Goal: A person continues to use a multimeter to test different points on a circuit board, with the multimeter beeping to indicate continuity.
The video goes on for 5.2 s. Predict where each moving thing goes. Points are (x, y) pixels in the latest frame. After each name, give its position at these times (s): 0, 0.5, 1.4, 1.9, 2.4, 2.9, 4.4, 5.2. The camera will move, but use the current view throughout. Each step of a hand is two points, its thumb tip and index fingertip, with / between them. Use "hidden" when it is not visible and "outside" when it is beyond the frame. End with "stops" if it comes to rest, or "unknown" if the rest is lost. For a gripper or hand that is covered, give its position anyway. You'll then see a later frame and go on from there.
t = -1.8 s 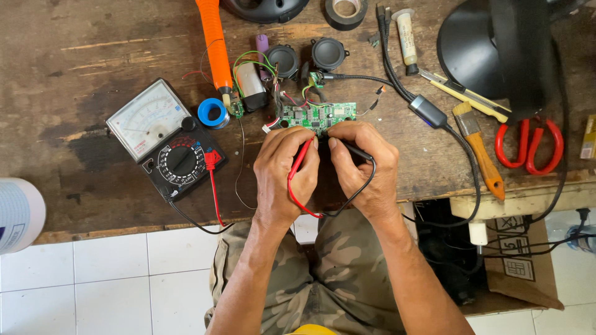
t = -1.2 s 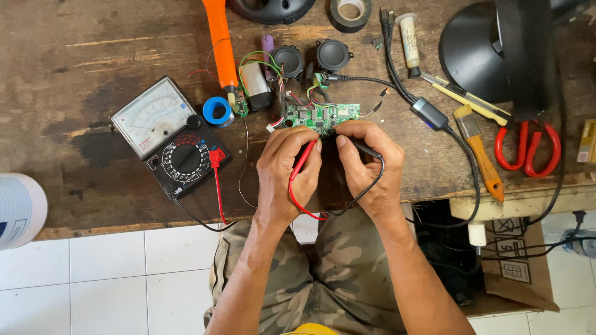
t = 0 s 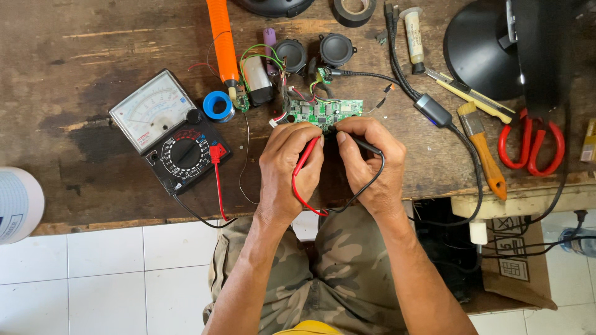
black multimeter probe: (366, 145) (366, 145) (367, 143) (366, 144) (366, 144) (367, 145) (379, 142) (382, 141)
left hand: (319, 135)/(321, 134) (318, 135)/(320, 135) (318, 135)/(321, 134) (318, 135)/(321, 134) (318, 135)/(320, 135) (318, 134)/(320, 132) (314, 135)/(315, 132) (306, 134)/(307, 119)
right hand: (341, 130)/(339, 129) (342, 131)/(338, 129) (343, 129)/(340, 129) (342, 129)/(339, 128) (342, 129)/(339, 129) (341, 130)/(338, 129) (354, 123)/(351, 120) (364, 122)/(357, 107)

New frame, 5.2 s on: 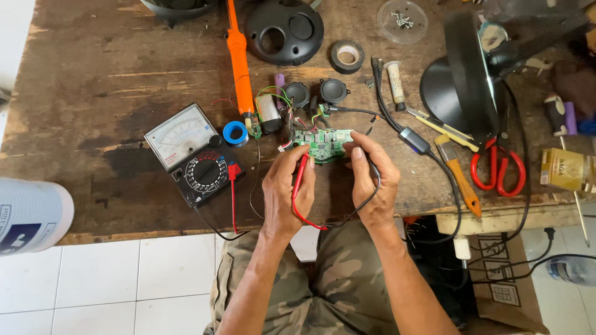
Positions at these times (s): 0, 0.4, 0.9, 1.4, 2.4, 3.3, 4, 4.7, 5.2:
black multimeter probe: (372, 165) (362, 166) (362, 168) (360, 168) (364, 165) (364, 165) (363, 171) stops
left hand: (309, 157)/(310, 145) (318, 160)/(317, 154) (320, 159)/(320, 156) stops
right hand: (357, 149)/(351, 136) (343, 155)/(342, 149) (343, 157)/(340, 154) stops

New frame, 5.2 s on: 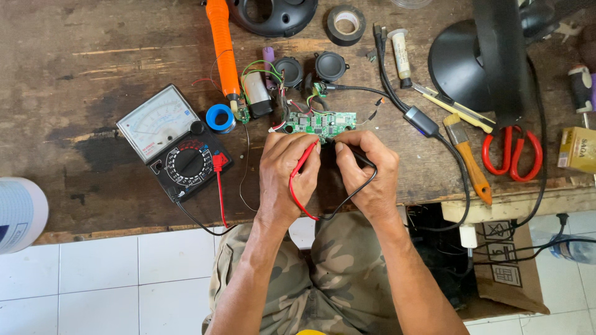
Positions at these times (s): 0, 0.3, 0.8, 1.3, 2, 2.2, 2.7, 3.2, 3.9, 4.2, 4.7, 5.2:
right hand: (341, 143)/(337, 141) (341, 143)/(337, 141) (341, 142)/(337, 141) (342, 142)/(338, 140) (345, 141)/(342, 140) (345, 141)/(341, 140) (343, 142)/(339, 141) (352, 134)/(350, 128) (343, 144)/(342, 143) stops

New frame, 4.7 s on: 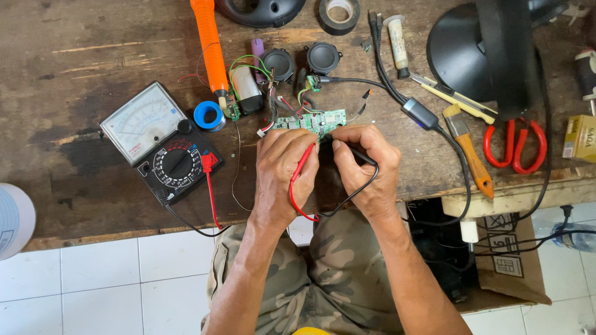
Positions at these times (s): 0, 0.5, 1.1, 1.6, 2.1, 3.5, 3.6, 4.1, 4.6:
left hand: (314, 143)/(317, 142) (314, 142)/(316, 140) (315, 142)/(316, 138) (315, 142)/(316, 138) (316, 142)/(317, 138) (314, 142)/(317, 137) (314, 142)/(317, 137) (314, 143)/(317, 138) (308, 140)/(310, 130)

